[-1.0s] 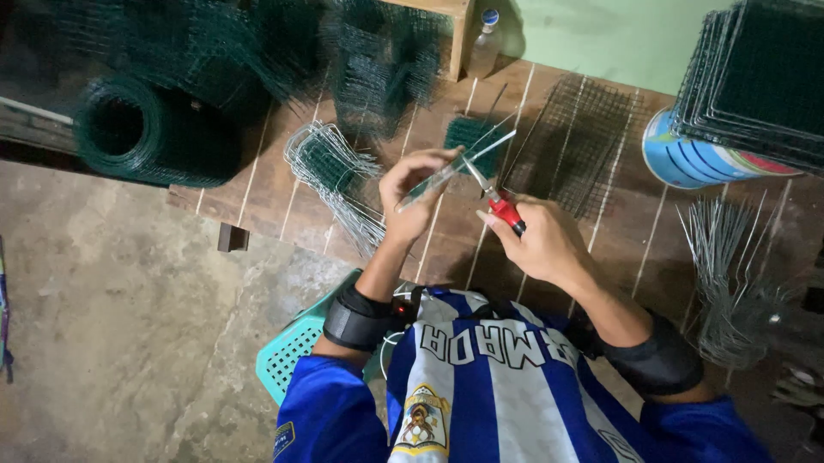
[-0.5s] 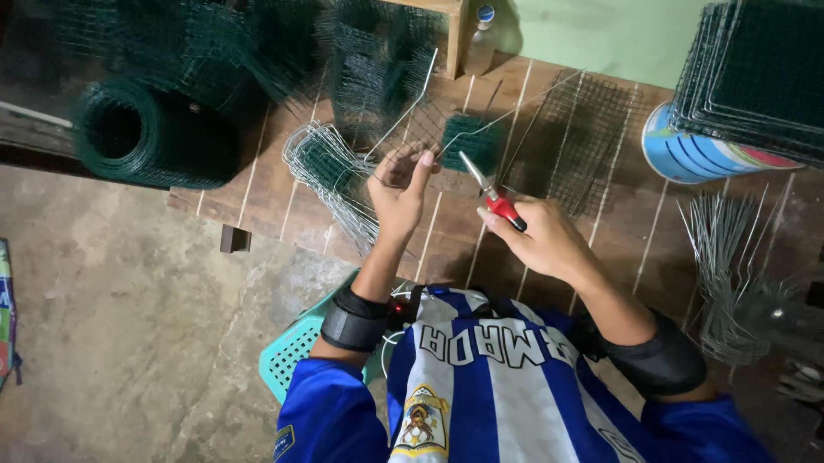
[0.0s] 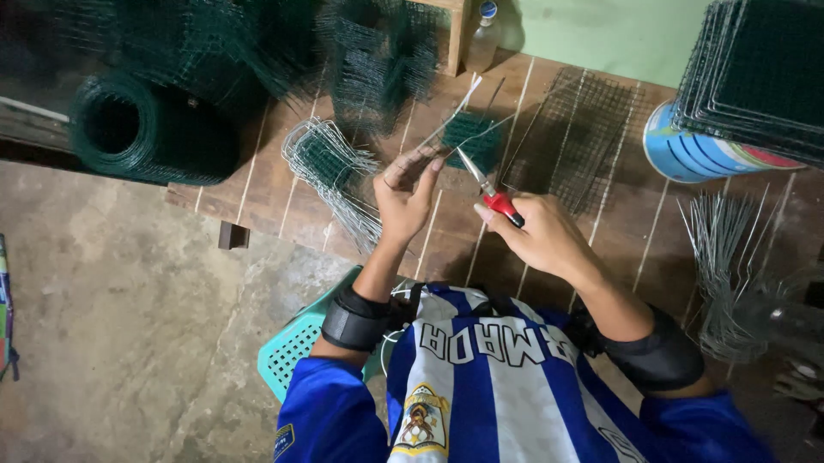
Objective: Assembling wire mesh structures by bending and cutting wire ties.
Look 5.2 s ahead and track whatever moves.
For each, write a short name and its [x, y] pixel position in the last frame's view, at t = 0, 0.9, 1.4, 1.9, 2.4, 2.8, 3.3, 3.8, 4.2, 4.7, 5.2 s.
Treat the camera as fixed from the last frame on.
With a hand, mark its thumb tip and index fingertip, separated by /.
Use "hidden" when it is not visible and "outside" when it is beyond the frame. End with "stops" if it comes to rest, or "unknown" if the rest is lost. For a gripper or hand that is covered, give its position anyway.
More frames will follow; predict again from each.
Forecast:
red-handled needle-nose pliers: [493, 197] [492, 197] [501, 182] [502, 173] [493, 182] [498, 179] [503, 177] [496, 195] [500, 201] [500, 189] [499, 190]
bent wire frame with mesh piece: [440, 144] [430, 140] [429, 134] [421, 120] [423, 117] [429, 117] [434, 119] [436, 118] [447, 143] [441, 129] [465, 150]
left hand: [437, 164]/[436, 150] [434, 161]/[434, 148] [430, 162]/[427, 138] [403, 146]/[414, 125] [418, 146]/[419, 128] [424, 148]/[424, 126] [427, 147]/[430, 128] [435, 150]/[436, 126] [447, 164]/[450, 147] [435, 162]/[438, 140] [445, 176]/[458, 152]
right hand: [485, 213]/[487, 213] [482, 212]/[491, 213] [488, 199]/[499, 194] [494, 194]/[502, 191] [478, 208]/[500, 198] [493, 208]/[511, 191] [503, 205]/[517, 184] [488, 215]/[506, 216] [486, 219]/[497, 221] [489, 215]/[506, 201] [487, 210]/[502, 185]

